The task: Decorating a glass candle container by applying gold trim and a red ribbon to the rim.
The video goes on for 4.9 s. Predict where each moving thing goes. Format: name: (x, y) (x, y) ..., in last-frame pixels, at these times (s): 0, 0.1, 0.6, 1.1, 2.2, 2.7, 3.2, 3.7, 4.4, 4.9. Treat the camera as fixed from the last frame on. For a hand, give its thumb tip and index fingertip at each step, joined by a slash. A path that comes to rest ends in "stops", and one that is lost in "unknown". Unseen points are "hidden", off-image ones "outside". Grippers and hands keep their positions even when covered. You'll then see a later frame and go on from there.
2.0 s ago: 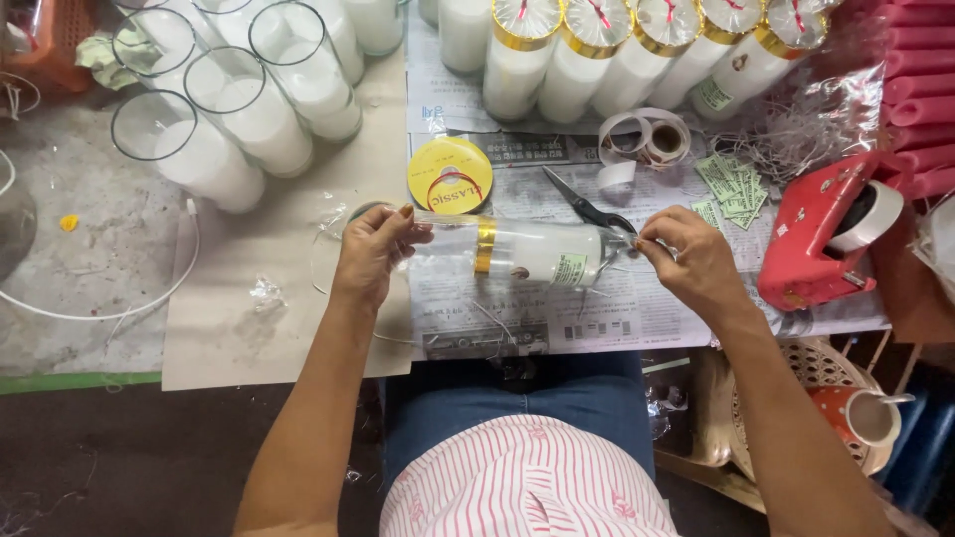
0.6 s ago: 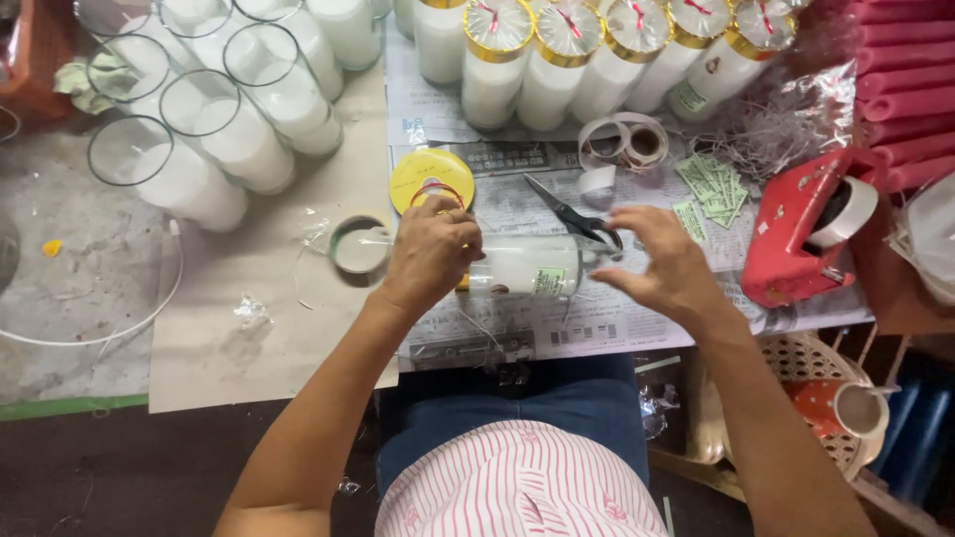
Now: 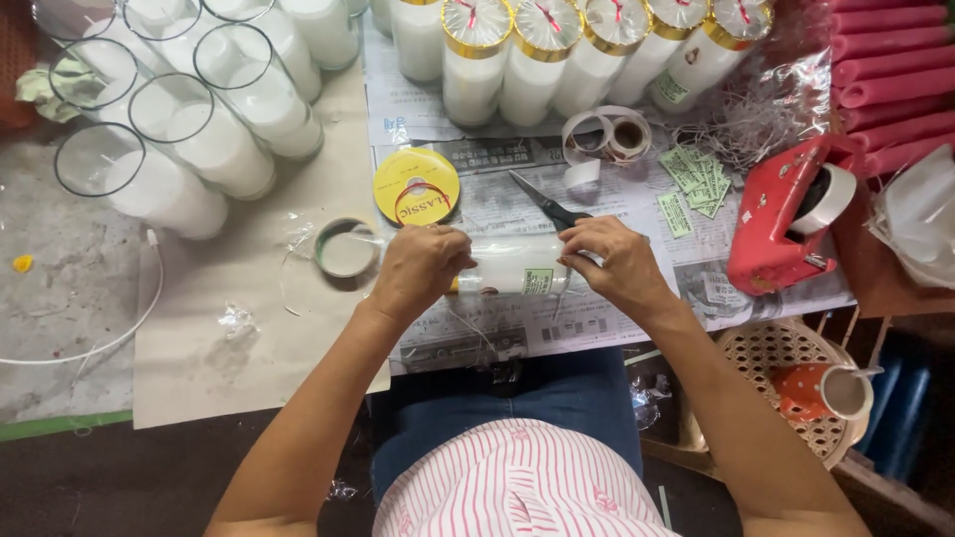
left hand: (469, 259)/(463, 259) (467, 255)/(462, 259) (465, 250)/(474, 241) (472, 308)/(484, 252) (466, 291)/(479, 238) (468, 293)/(482, 237) (464, 297)/(479, 240) (467, 292)/(482, 241) (467, 296)/(469, 235) (469, 297)/(449, 225)
right hand: (560, 259)/(564, 256) (562, 260)/(565, 259) (566, 255)/(574, 260) (750, 242)/(748, 242) (695, 281)/(693, 284) (545, 233)/(553, 221) (711, 202)/(717, 198) (832, 248)/(836, 250) (537, 284)/(536, 273) (466, 233)/(481, 211)

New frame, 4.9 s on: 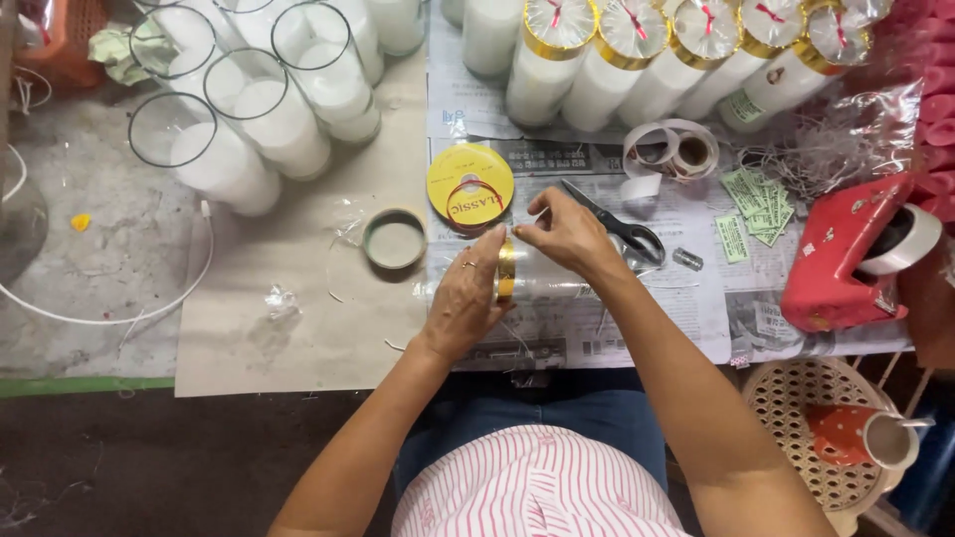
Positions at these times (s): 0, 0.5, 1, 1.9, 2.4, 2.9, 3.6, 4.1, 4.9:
white glass candle with gold trim in clear wrap: (552, 274) (570, 280) (597, 251) (598, 269) (606, 266) (605, 261) (601, 258) (601, 261) (604, 270)
left hand: (511, 301)/(504, 229) (606, 283)/(574, 244) (604, 291)/(585, 212) (608, 274)/(624, 234) (620, 267)/(624, 239) (616, 254)/(613, 234) (605, 250)/(606, 245) (600, 255)/(598, 250) (608, 257)/(608, 253)
right hand: (517, 237)/(533, 216) (561, 305)/(554, 306) (574, 290)/(615, 238) (612, 263)/(604, 249) (899, 282)/(897, 289) (877, 330)/(874, 333) (606, 259)/(619, 245) (817, 230)/(810, 230) (841, 326)/(842, 333)

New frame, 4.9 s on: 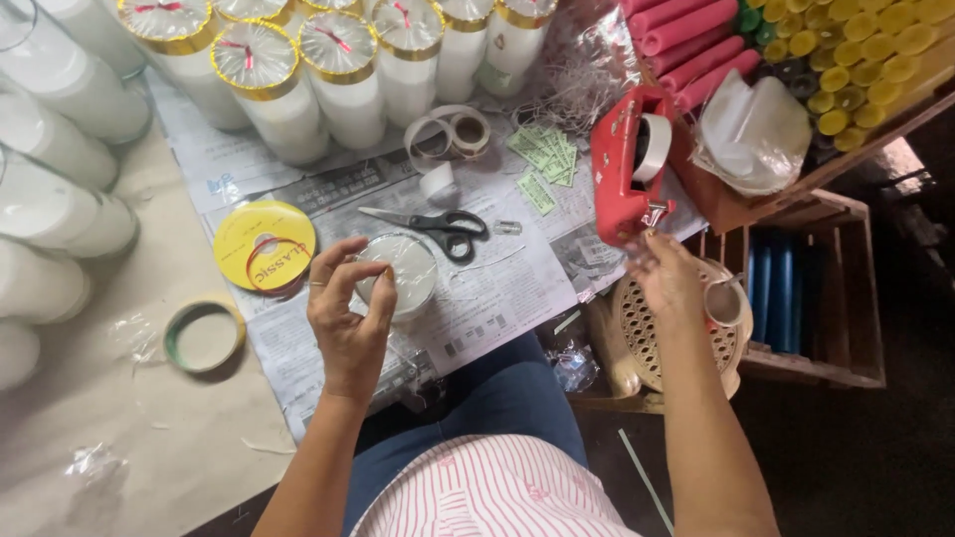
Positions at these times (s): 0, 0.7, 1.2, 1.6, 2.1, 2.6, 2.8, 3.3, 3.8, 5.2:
white glass candle with gold trim in clear wrap: (394, 283) (391, 283) (421, 302) (407, 269) (385, 277) stops
piece of thin white string: hidden hidden hidden hidden hidden hidden hidden hidden (574, 76) (491, 287)
left hand: (390, 270)/(386, 267) (342, 316)/(340, 292) (364, 294)/(443, 292) (449, 302)/(385, 245) (403, 289)/(363, 229) (305, 298)/(298, 242) (387, 295)/(361, 249) (186, 427)/(180, 414) (211, 460)/(210, 453) (487, 286)/(489, 274)
right hand: (639, 232)/(644, 237) (393, 287)/(392, 262) (397, 256)/(390, 266) (406, 307)/(418, 207) (461, 266)/(426, 177) (468, 254)/(441, 180) (441, 304)/(425, 200) (562, 117)/(552, 113) (576, 67)/(571, 72) (486, 291)/(485, 296)

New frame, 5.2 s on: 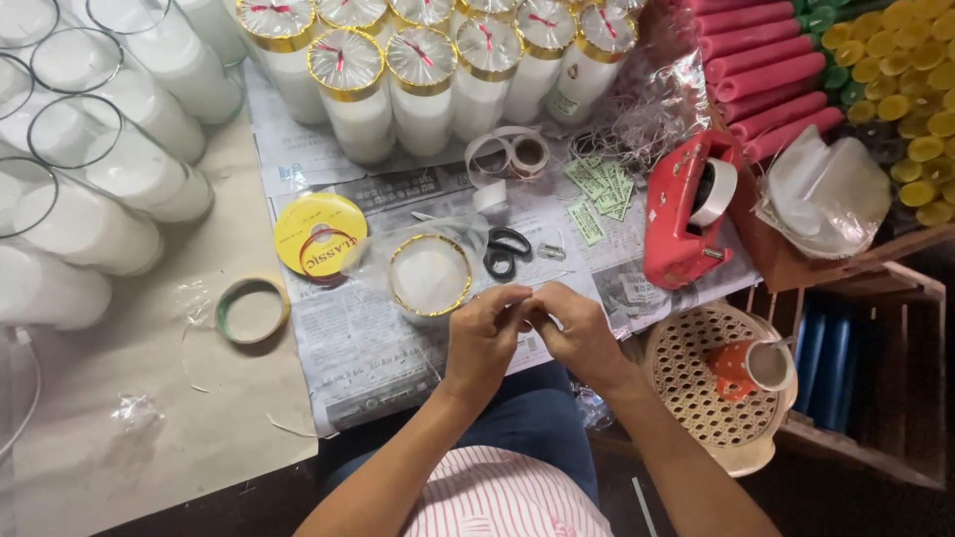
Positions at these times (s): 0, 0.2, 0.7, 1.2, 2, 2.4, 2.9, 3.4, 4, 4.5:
white glass candle with gold trim in clear wrap: (430, 280) (430, 280) (430, 280) (430, 280) (427, 301) (435, 297) (436, 285) (441, 284) stops
piece of thin white string: (528, 306) (536, 314) (454, 357) (393, 439) (436, 250) (419, 213) (449, 259) (452, 241) (471, 247) (443, 238)
left hand: (524, 304)/(528, 292) (524, 325)/(526, 325) (444, 350)/(453, 349) (409, 354)/(418, 346) (443, 270)/(437, 267) (451, 276)/(457, 255) (462, 277)/(456, 274) (459, 269)/(451, 273) (457, 261)/(449, 273) (449, 262)/(438, 277)
right hand: (523, 309)/(521, 314) (544, 300)/(539, 301) (546, 291)/(526, 306) (434, 428)/(407, 446) (427, 302)/(428, 242) (433, 281)/(430, 278) (444, 268)/(443, 265) (468, 218)/(466, 245) (495, 240)/(488, 241) (442, 235)/(435, 232)

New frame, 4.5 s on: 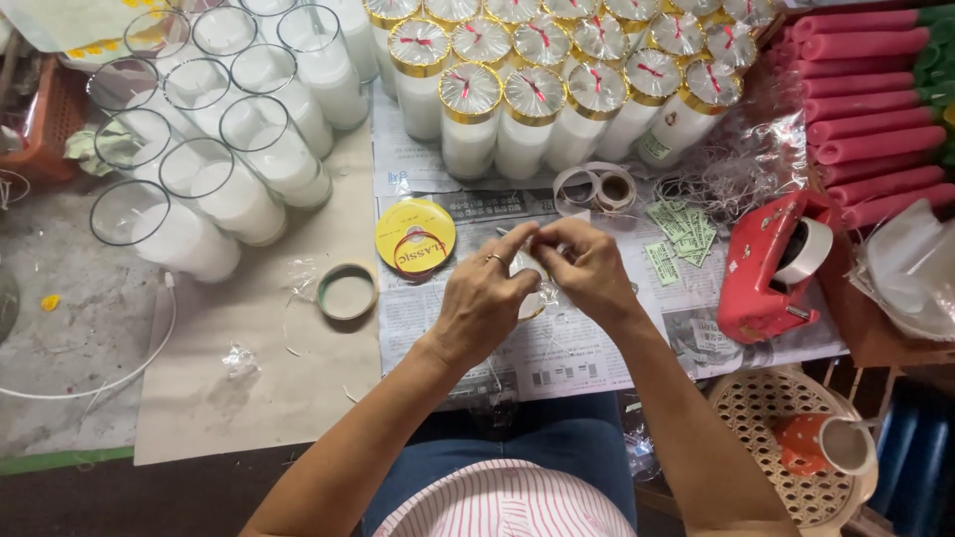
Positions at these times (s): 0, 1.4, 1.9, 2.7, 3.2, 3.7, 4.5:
white glass candle with gold trim in clear wrap: (528, 292) (650, 384) (546, 383) (499, 309) (509, 306) (703, 410) (507, 300)
piece of thin white string: (534, 251) hidden (541, 308) (507, 271) (542, 309) (532, 312) (516, 317)
left hand: (536, 274)/(524, 285) (674, 381)/(709, 395) (559, 369)/(577, 390) (508, 291)/(517, 299) (513, 289)/(521, 294) (667, 402)/(713, 403) (506, 282)/(507, 291)
right hand: (533, 248)/(527, 245) (549, 339)/(540, 347) (567, 335)/(544, 309) (533, 238)/(530, 257) (571, 327)/(560, 339) (635, 369)/(646, 358) (565, 312)/(548, 331)

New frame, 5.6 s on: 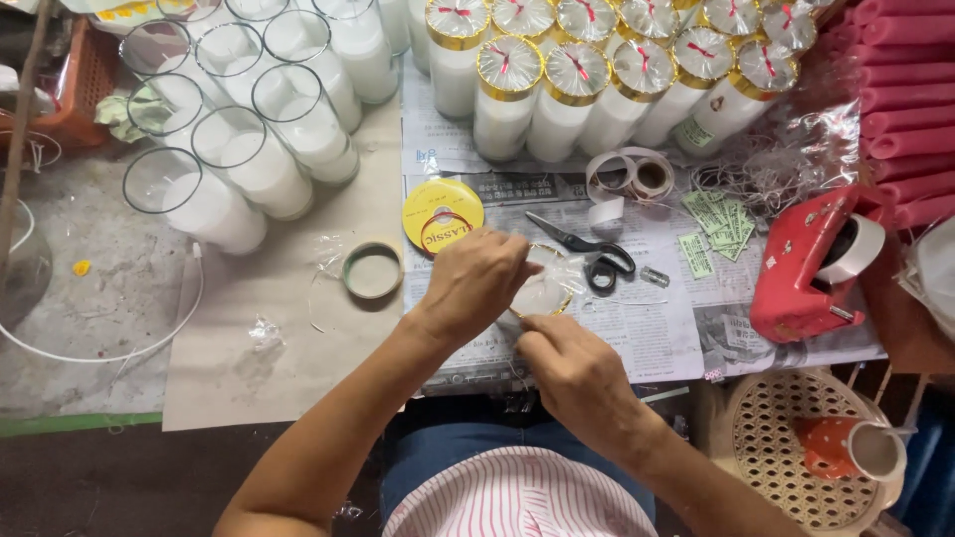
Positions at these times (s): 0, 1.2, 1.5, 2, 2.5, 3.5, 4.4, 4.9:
black-handled scissors: (579, 246) (579, 246) (579, 246) (579, 246) (579, 246) (579, 246) (578, 244) (648, 289)
piece of thin white string: (516, 310) (520, 266) (517, 271) (512, 264) (512, 271) (534, 281) (526, 283) (545, 250)
left hand: (540, 266)/(512, 269) (514, 271)/(519, 269) (506, 273)/(512, 273) (502, 274)/(509, 276) (505, 270)/(511, 271) (517, 309)/(519, 315) (511, 287)/(507, 295) (521, 250)/(516, 254)
right hand: (528, 341)/(531, 353) (517, 253)/(513, 256) (521, 259)/(525, 254) (522, 249)/(535, 255) (519, 269)/(523, 273) (541, 211)/(547, 216) (608, 271)/(603, 259) (651, 336)/(643, 286)

